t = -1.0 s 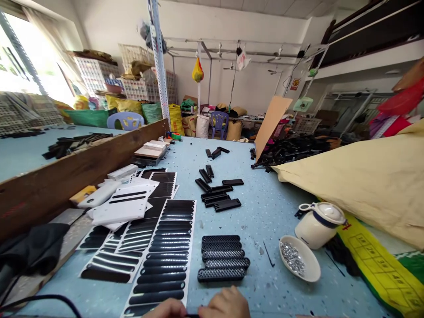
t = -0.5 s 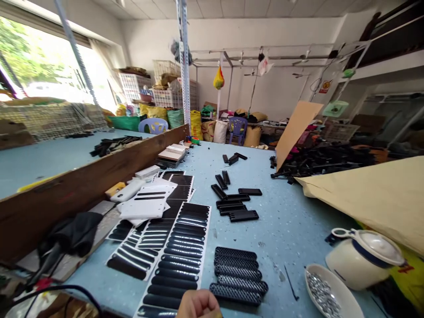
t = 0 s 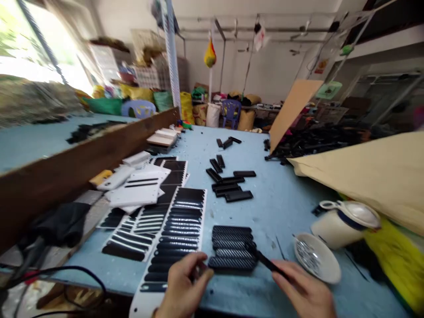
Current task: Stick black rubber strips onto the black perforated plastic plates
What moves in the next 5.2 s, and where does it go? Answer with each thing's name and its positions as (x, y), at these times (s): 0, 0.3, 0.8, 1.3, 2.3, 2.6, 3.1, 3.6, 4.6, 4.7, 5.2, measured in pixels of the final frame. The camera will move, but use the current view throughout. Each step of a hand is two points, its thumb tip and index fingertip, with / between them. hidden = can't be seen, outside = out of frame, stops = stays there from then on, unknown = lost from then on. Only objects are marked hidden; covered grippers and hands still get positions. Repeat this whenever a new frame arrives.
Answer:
black rubber strip: (266, 261) (258, 258) (247, 273) (234, 269) (227, 268) (228, 267) (228, 266) (231, 267) (251, 267) (253, 269) (247, 273)
black perforated plastic plate: (231, 263) (231, 260) (224, 268) (230, 273) (226, 273) (227, 272) (228, 271) (232, 271) (251, 270) (252, 272) (247, 276)
thin black metal pick tool: (280, 248) (280, 248) (280, 248) (280, 248) (280, 248) (280, 248) (280, 248) (280, 248) (279, 238) (280, 239) (279, 260)
left hand: (209, 269)/(206, 261) (211, 264)/(212, 252) (209, 270)/(214, 257) (210, 269)/(214, 265) (211, 269)/(214, 266) (212, 268)/(218, 263) (212, 269)/(219, 266) (213, 269)/(218, 267) (245, 274)/(255, 267) (244, 273)/(256, 268) (242, 278)/(250, 272)
right hand: (273, 276)/(268, 267) (262, 265)/(258, 260) (261, 280)/(254, 270) (250, 276)/(242, 266) (247, 275)/(238, 266) (246, 275)/(239, 266) (245, 275)/(240, 265) (256, 270)/(246, 261) (290, 251)/(283, 255) (288, 249)/(278, 251) (289, 269)/(278, 258)

